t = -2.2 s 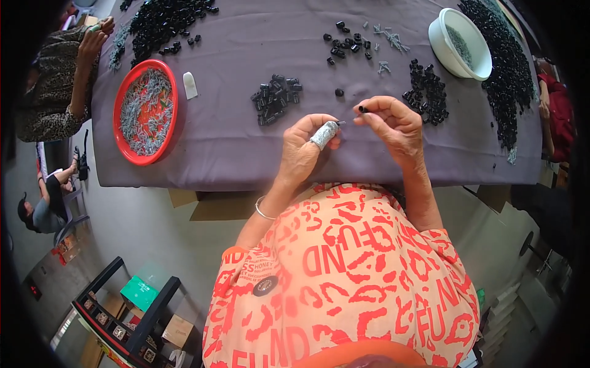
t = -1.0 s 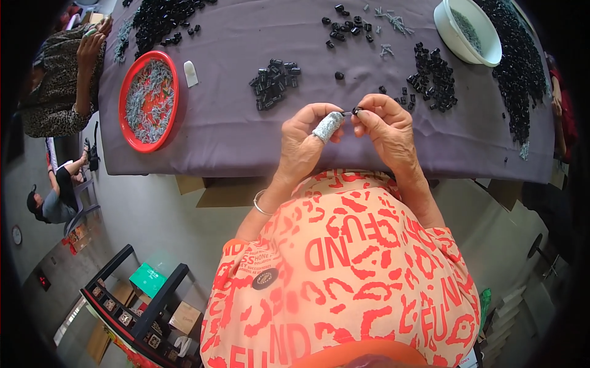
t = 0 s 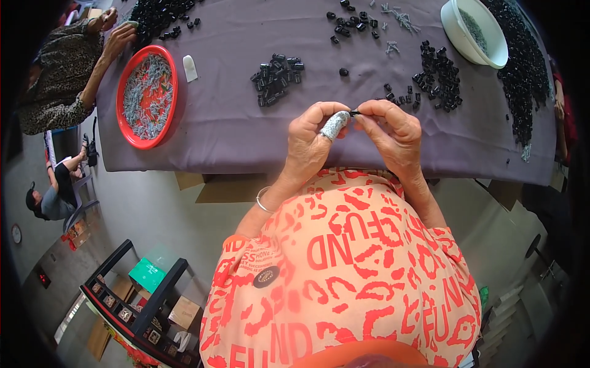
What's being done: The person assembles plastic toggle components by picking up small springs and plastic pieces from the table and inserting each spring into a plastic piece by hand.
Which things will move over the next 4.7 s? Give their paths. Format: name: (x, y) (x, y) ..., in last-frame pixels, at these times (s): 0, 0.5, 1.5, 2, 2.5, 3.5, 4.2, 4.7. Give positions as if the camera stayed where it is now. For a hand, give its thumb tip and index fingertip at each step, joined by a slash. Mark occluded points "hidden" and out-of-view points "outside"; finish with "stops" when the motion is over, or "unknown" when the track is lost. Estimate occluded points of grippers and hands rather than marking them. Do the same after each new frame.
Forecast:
black plastic toggle plunger: hidden hidden hidden hidden hidden (377, 84) (365, 97) hidden
left hand: (343, 119)/(347, 110) (332, 111)/(337, 97) (338, 108)/(340, 107) (327, 118)/(328, 107) (326, 115)/(326, 102) (339, 98)/(337, 91) (342, 100)/(345, 92) (333, 93)/(340, 89)
right hand: (361, 119)/(360, 110) (356, 109)/(354, 102) (346, 113)/(337, 94) (309, 129)/(300, 97) (300, 127)/(289, 89) (379, 91)/(380, 82) (368, 103)/(372, 96) (400, 72)/(403, 66)

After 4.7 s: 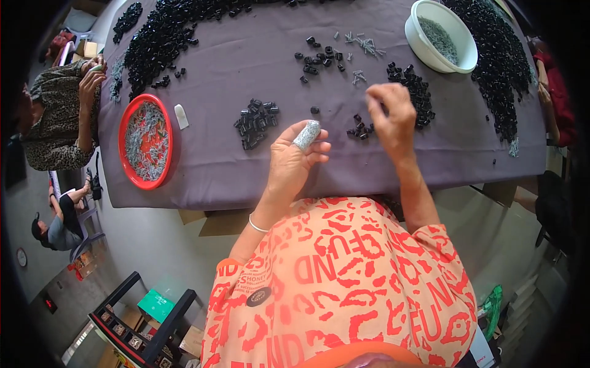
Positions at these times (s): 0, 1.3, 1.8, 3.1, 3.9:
black plastic toggle plunger: hidden (318, 136) (319, 134) (322, 150) (320, 145)
left hand: (308, 130)/(315, 124) (312, 143)/(314, 134) (313, 143)/(314, 134) (315, 155)/(317, 144) (313, 151)/(318, 142)
right hand: (369, 99)/(371, 93) (374, 102)/(373, 97) (372, 101)/(373, 98) (332, 149)/(329, 146) (326, 146)/(325, 142)

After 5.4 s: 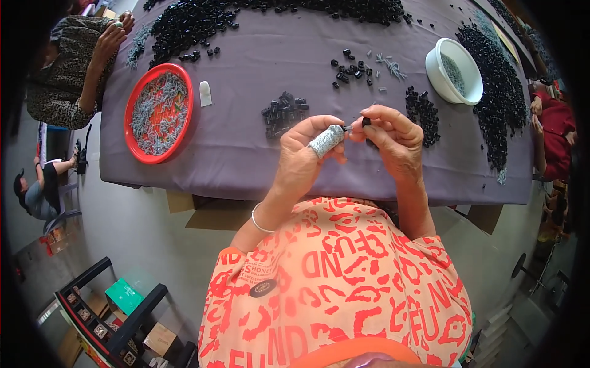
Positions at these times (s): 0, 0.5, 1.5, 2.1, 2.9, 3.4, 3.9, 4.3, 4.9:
black plastic toggle plunger: (344, 128) (347, 133) (347, 139) (344, 140) hidden hidden hidden hidden hidden
black plastic toggle housing: (366, 121) (363, 130) (353, 138) (348, 139) (347, 141) hidden hidden hidden hidden
left hand: (333, 132)/(340, 121) (339, 139)/(341, 128) (336, 147)/(344, 135) (335, 149)/(340, 138) (337, 149)/(341, 139) (331, 143)/(333, 138) (335, 145)/(334, 145) (334, 147)/(328, 135) (333, 147)/(331, 141)
right hand: (366, 129)/(364, 113) (365, 136)/(367, 124) (359, 145)/(358, 135) (356, 145)/(354, 136) (351, 145)/(354, 137) (343, 146)/(337, 127) (343, 154)/(332, 131) (310, 166)/(302, 130) (307, 157)/(301, 123)

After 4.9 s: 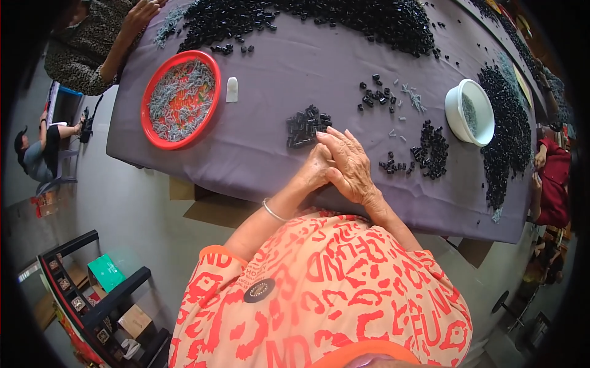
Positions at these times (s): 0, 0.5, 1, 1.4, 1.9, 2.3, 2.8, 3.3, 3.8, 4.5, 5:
small metal spring: hidden hidden hidden (396, 121) (379, 136) (380, 134) (401, 139) (392, 143) (380, 148) (362, 165) (358, 158)
black plastic toggle plunger: (360, 107) (360, 107) (360, 107) (360, 107) (360, 107) (360, 107) (358, 104) (376, 130) (380, 147) (362, 165) (356, 157)
left hand: (346, 165)/(345, 158) (347, 163)/(349, 158) (310, 123)/(313, 110) (353, 133)/(354, 121) (375, 136)/(374, 134) (371, 134)/(374, 135) (355, 108)/(355, 98) (367, 128)/(367, 125) (370, 145)/(372, 140) (354, 163)/(356, 159) (343, 155)/(348, 152)
right hand: (322, 171)/(321, 137) (347, 154)/(349, 132) (399, 116)/(401, 113) (397, 124)/(398, 121) (380, 138)/(377, 134) (382, 136)/(381, 133) (403, 143)/(403, 141) (395, 146)/(396, 144) (384, 151)/(388, 149) (366, 169)/(370, 166) (401, 123)/(403, 117)

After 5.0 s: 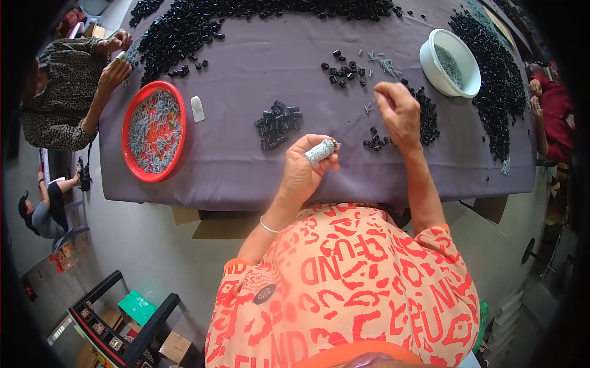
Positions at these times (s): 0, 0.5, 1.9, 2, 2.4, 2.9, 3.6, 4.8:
small metal spring: (338, 144) (338, 144) (352, 140) (355, 141) hidden hidden hidden hidden
black plastic toggle plunger: (335, 144) (333, 144) (348, 142) (349, 144) (355, 148) (350, 145) hidden hidden
black plastic toggle housing: hidden hidden (369, 133) (366, 137) (361, 143) (356, 142) hidden hidden
left hand: (322, 144)/(326, 140) (317, 143)/(327, 139) (336, 144)/(337, 133) (338, 145)/(337, 135) (344, 149)/(341, 140) (342, 152)/(341, 138) (327, 146)/(333, 138) (331, 141)/(329, 130)
right hand: (377, 94)/(378, 88) (355, 80)/(355, 73) (371, 138)/(370, 125) (370, 140)/(370, 127) (364, 150)/(366, 137) (360, 149)/(361, 141) (346, 142)/(341, 135) (305, 159)/(295, 130)

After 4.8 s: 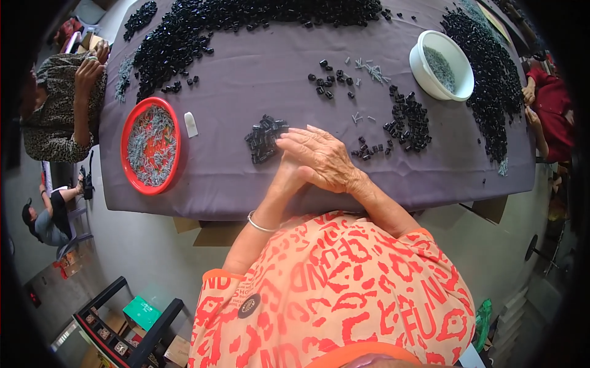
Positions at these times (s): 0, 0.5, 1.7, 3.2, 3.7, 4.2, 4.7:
black plastic toggle plunger: hidden hidden hidden (338, 141) (331, 156) stops
small metal spring: hidden hidden hidden (343, 141) (334, 156) stops
left hand: (321, 151)/(319, 140) (282, 135)/(285, 129) (324, 119)/(319, 112) (332, 147)/(332, 134) (319, 163)/(326, 151) stops
right hand: (293, 171)/(283, 143) (372, 120)/(373, 114) (370, 130)/(371, 126) (349, 145)/(353, 137) (340, 157)/(341, 152) (336, 160)/(334, 154) (337, 156)/(335, 152)

